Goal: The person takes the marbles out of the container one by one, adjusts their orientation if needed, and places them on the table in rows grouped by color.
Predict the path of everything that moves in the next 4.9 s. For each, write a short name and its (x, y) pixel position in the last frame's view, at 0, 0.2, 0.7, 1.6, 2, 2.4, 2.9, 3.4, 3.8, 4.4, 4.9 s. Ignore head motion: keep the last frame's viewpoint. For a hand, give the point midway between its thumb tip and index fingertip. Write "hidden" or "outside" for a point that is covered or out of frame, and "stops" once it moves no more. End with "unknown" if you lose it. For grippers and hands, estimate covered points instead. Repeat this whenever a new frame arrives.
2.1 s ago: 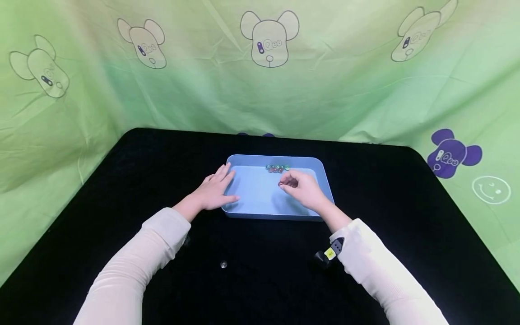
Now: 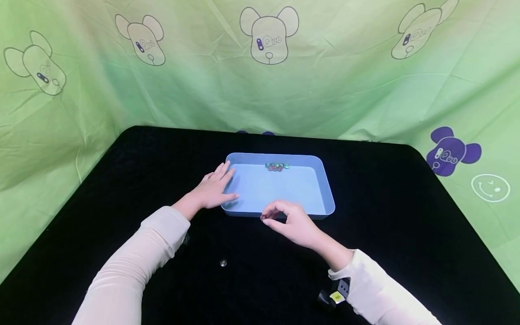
red swirl glass marble: (263, 218) (260, 225) (251, 244) (246, 264) stops
right hand: (277, 219) (273, 226) (265, 245) (261, 265) (260, 267) (260, 270) (261, 270) (263, 264) (264, 258) (270, 239) (277, 222)

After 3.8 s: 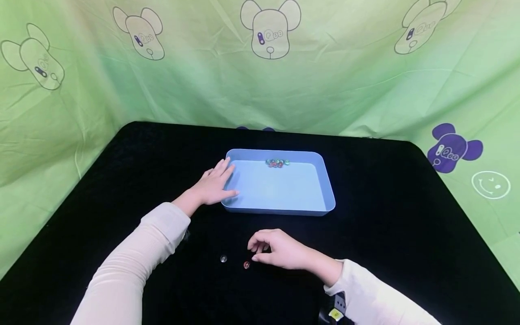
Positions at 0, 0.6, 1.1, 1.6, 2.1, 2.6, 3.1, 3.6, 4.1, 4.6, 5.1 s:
right hand: (265, 254) (271, 236) (278, 219) (285, 206) (289, 195) (294, 186) (297, 179) (297, 175) (297, 171) stops

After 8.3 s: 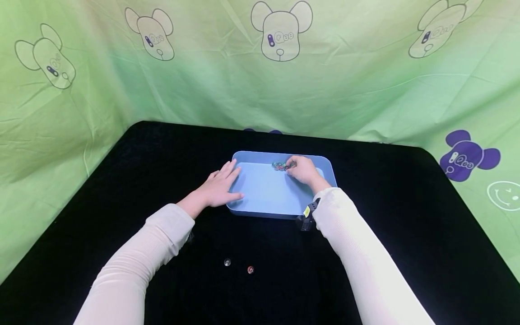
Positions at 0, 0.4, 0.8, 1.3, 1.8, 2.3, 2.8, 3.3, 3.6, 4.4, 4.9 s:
red swirl glass marble: (286, 168) (286, 168) (287, 169) (288, 170) (291, 170) (289, 172) (285, 176) (286, 184) (286, 189) (286, 210) (284, 227)
right hand: (300, 169) (301, 169) (301, 171) (303, 172) (305, 171) (304, 172) (299, 177) (300, 185) (300, 190) (299, 212) (298, 229)

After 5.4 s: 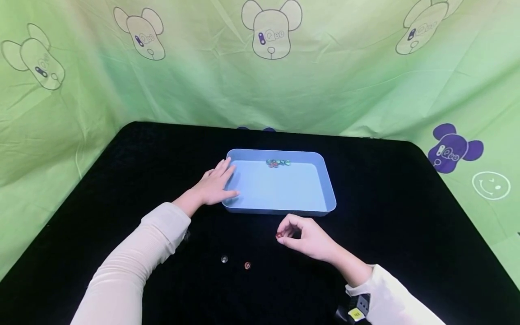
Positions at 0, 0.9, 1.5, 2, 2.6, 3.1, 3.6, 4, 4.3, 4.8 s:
red swirl glass marble: (279, 236) (276, 258) (276, 265) (276, 268) stops
right hand: (292, 237) (289, 259) (289, 267) (290, 270) (290, 270) (292, 262) (295, 246) (298, 228) (298, 218) (298, 202)

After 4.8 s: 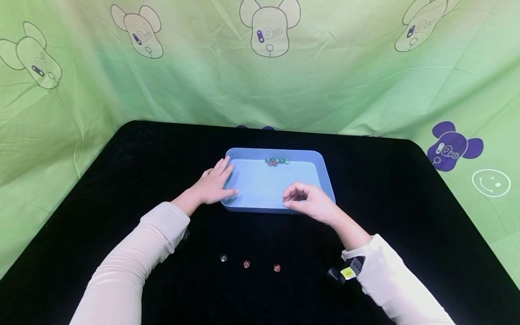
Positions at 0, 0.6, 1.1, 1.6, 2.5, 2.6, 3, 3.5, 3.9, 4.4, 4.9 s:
right hand: (297, 201) (294, 188) (294, 179) (294, 172) (294, 166) (294, 166) (293, 166) (292, 165) stops

